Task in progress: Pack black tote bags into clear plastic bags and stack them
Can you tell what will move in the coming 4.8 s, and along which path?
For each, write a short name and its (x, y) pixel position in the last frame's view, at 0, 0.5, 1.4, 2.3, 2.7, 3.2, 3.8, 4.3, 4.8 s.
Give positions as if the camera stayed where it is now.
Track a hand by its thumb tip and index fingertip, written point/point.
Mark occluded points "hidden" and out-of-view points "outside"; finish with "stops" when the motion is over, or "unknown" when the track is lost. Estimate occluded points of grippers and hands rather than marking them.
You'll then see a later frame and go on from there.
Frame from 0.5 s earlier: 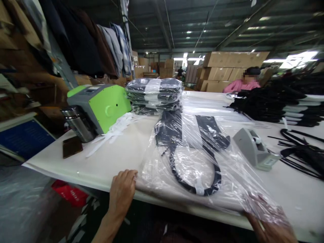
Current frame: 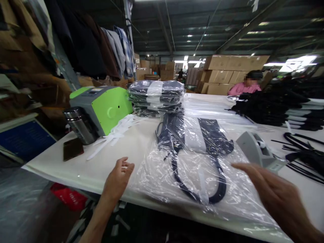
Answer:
left hand: (131, 164)/(127, 160) (138, 168)/(134, 159) (178, 131)/(176, 128) (174, 141)/(171, 143) (184, 144)/(182, 145) stops
right hand: (245, 176)/(232, 168) (161, 148)/(163, 139) (181, 146)/(182, 145) (192, 146)/(190, 146) (193, 146)/(191, 147) (263, 146)/(260, 146) (275, 151)/(277, 156) unknown

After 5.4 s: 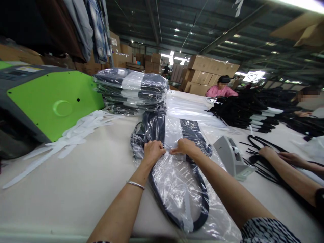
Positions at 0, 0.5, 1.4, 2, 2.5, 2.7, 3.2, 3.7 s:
black tote bag in clear plastic bag: (173, 155) (173, 153) (177, 168) (176, 168) (174, 178) (173, 179) (177, 184) (174, 167)
left hand: (163, 151)/(162, 150) (165, 150)/(162, 151) (144, 142)/(146, 133) (168, 198)/(171, 177) (161, 218)/(175, 198) (158, 209)/(169, 200) outside (138, 224)/(137, 234)
right hand: (171, 153)/(178, 150) (176, 153)/(180, 147) (214, 178)/(210, 176) (194, 230)/(192, 236) outside outside outside (189, 223)/(189, 185)

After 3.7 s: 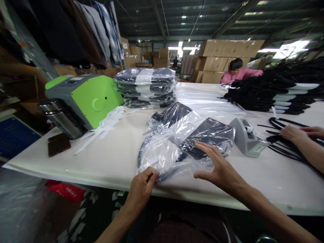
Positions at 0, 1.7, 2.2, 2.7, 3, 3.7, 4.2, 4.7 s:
black tote bag in clear plastic bag: (182, 138) hidden (178, 137) (175, 137) (176, 135) (177, 136) (179, 137) (182, 138)

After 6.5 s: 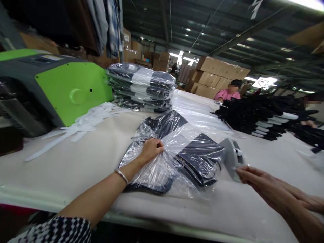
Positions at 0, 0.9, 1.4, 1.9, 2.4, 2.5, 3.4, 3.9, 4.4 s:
left hand: (162, 149)/(163, 149) (163, 149)/(162, 148) (162, 149)/(162, 148) (164, 149)/(162, 149) (162, 148)/(163, 148) (162, 148)/(163, 148) (160, 146)/(161, 144) (160, 146)/(161, 143) (158, 142)/(161, 140)
right hand: (227, 168)/(229, 173) (168, 150)/(170, 135) (227, 143)/(229, 140) (243, 159)/(247, 162) (252, 181)/(260, 185) (252, 185)/(263, 188) (163, 150)/(165, 149) (167, 146)/(169, 140) (159, 148)/(165, 132)

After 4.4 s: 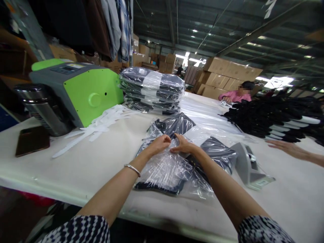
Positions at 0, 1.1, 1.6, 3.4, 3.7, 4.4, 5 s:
black tote bag in clear plastic bag: (180, 155) (183, 154) (178, 157) (199, 125) (179, 144) (168, 164) (178, 148)
left hand: (169, 144)/(172, 142) (152, 203)/(164, 184) (166, 185)/(175, 178) unknown
right hand: (170, 149)/(175, 133) (179, 149)/(184, 141) (221, 158)/(224, 151) outside/(315, 118) (281, 81)/(282, 92) (200, 145)/(201, 146) (232, 177)/(229, 176)

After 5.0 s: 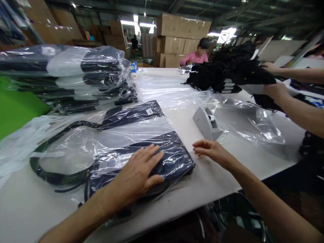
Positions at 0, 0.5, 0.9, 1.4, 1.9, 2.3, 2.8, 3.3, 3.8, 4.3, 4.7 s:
black tote bag in clear plastic bag: (124, 150) (135, 154) (136, 154) (132, 160) (121, 167) (119, 165) (116, 152) (111, 156) (108, 162) (114, 166) (111, 164)
left hand: (161, 175)/(164, 153) (176, 171)/(184, 160) (181, 171)/(186, 161) (180, 176)/(186, 167) (179, 186)/(180, 173) (174, 182)/(180, 173) (163, 182)/(177, 177) (171, 183)/(179, 177) (173, 183)/(180, 179) (176, 182)/(178, 180) (175, 182)/(179, 176)
right hand: (193, 149)/(193, 147) (193, 171)/(193, 168) (188, 161)/(187, 149) (188, 165)/(186, 152) (182, 182)/(178, 163) (183, 181)/(183, 169) (226, 130)/(224, 131) (227, 122)/(228, 126) (230, 144)/(233, 149) (185, 184)/(185, 191) (180, 179)/(185, 187)

